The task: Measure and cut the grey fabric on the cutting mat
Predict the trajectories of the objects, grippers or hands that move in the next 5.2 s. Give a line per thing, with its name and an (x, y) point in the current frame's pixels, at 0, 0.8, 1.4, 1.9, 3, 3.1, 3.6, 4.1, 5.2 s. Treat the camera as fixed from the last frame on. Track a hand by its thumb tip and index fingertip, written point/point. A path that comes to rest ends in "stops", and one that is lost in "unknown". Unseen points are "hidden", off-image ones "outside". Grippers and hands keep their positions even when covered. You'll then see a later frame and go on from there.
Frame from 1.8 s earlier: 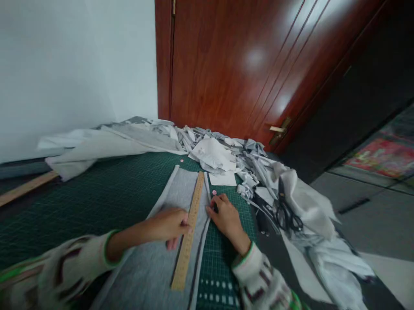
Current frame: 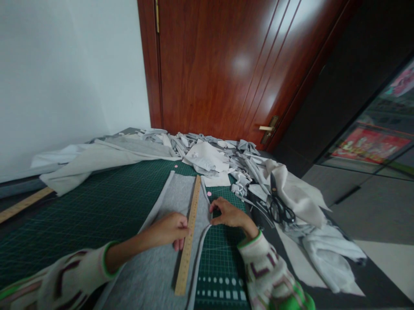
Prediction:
wooden ruler: (190, 234) (202, 237) (202, 238) (202, 238) (187, 228) (187, 226) (187, 224) (187, 227) (185, 228)
grey fabric panel: (162, 256) (169, 252) (169, 248) (149, 253) (159, 241) stops
left hand: (193, 233)/(186, 238) (204, 236)/(196, 246) (158, 211)/(155, 202) unknown
right hand: (212, 225)/(210, 214) (209, 214)/(211, 214) (213, 216)/(209, 217) (196, 226)/(195, 230) (200, 195)/(202, 195) (203, 196)/(204, 194) (200, 196)/(198, 196) (203, 192)/(197, 189) (203, 203)/(202, 184)

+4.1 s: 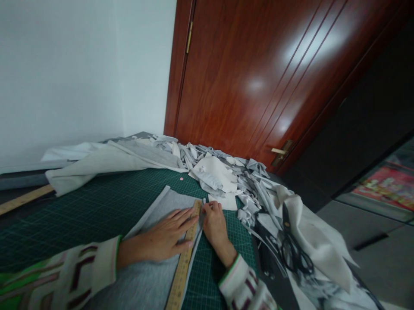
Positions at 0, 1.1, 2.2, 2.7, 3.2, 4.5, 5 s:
wooden ruler: (185, 257) (182, 258) (190, 253) (193, 254) (193, 253) (184, 251) (185, 252)
grey fabric panel: (150, 270) (149, 268) (158, 255) (160, 255) (162, 254) (152, 253) (153, 253)
left hand: (190, 245)/(197, 220) (193, 235)/(195, 216) (211, 217)/(199, 225) (212, 220)/(197, 229) (204, 225)/(209, 211) (197, 237)/(204, 209) (201, 232)/(207, 210)
right hand: (208, 214)/(202, 210) (206, 228)/(208, 204) (206, 230)/(207, 205) (208, 228)/(208, 206) (205, 219)/(209, 210) (201, 224)/(209, 210) (202, 229)/(207, 212)

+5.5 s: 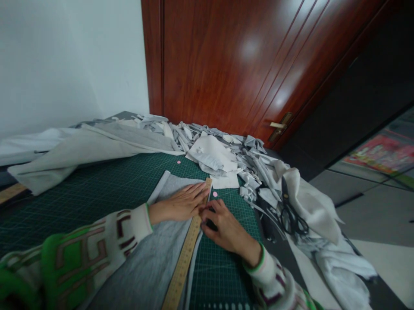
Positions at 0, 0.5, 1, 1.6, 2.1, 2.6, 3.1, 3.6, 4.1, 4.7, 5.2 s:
wooden ruler: (191, 241) (190, 244) (189, 243) (191, 247) (194, 248) (196, 246) (200, 246) (203, 243) (202, 238) stops
grey fabric panel: (157, 246) (156, 249) (155, 249) (156, 252) (157, 254) (160, 251) (163, 250) (165, 249) (167, 246) (168, 244) (168, 241)
left hand: (203, 206)/(209, 192) (204, 206)/(209, 191) (204, 206)/(209, 192) (205, 206)/(209, 192) (204, 212)/(209, 198) (190, 254)/(207, 202) (194, 255)/(207, 202) (200, 254)/(210, 207) (204, 244)/(208, 203) (207, 236)/(208, 200) (207, 223)/(208, 195)
right hand: (204, 224)/(204, 224) (202, 248)/(198, 241) (204, 266)/(195, 265) outside outside (208, 301)/(196, 284) (207, 288)/(203, 259) (212, 259)/(209, 237) (215, 233)/(210, 217) (214, 200)/(215, 198) (215, 201)/(210, 196)

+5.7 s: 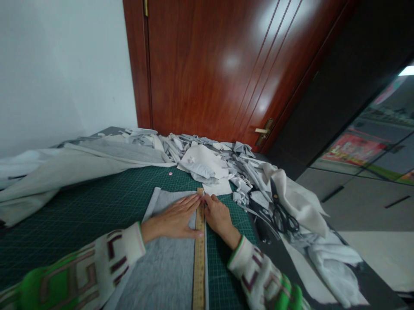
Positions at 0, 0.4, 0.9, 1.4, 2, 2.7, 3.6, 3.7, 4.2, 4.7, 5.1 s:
wooden ruler: (200, 248) (199, 238) (199, 237) (199, 238) (199, 238) (199, 236) (199, 236) (199, 237) (199, 238) (199, 240) (199, 241)
grey fabric panel: (165, 253) (167, 245) stops
left hand: (201, 237)/(202, 201) (201, 236)/(202, 199) (201, 233)/(202, 200) (201, 227)/(202, 198) stops
right hand: (207, 205)/(203, 203) (208, 205)/(203, 204) (208, 202)/(205, 201) (208, 201)/(208, 200) (211, 203)/(211, 202) (204, 192)/(205, 196) (205, 193)/(203, 201) (205, 192)/(204, 201) (203, 197)/(202, 198) (205, 193)/(202, 199) (202, 201)/(200, 199)

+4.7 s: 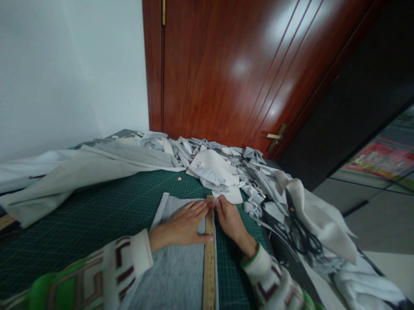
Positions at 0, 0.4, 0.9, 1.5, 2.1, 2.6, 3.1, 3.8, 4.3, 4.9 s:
right hand: (216, 201)/(213, 207) (213, 210)/(211, 207) (214, 208)/(214, 215) (216, 206)/(215, 213) (213, 204)/(211, 210) (212, 203)/(210, 209) (216, 200)/(214, 209) (214, 200)/(214, 207) (215, 201)/(215, 206) (214, 204)/(214, 211)

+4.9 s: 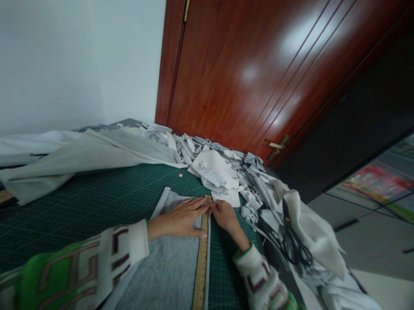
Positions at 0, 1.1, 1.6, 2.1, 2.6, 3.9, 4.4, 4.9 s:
wooden ruler: (202, 251) (202, 253) (202, 254) (201, 262) (203, 259) (203, 264) stops
right hand: (213, 204)/(212, 211) (213, 211)/(213, 216) (215, 202)/(213, 208) (203, 222)/(197, 223) (210, 219)/(205, 223) (213, 210)/(212, 217) (213, 223)/(212, 231) (214, 228)/(215, 238)

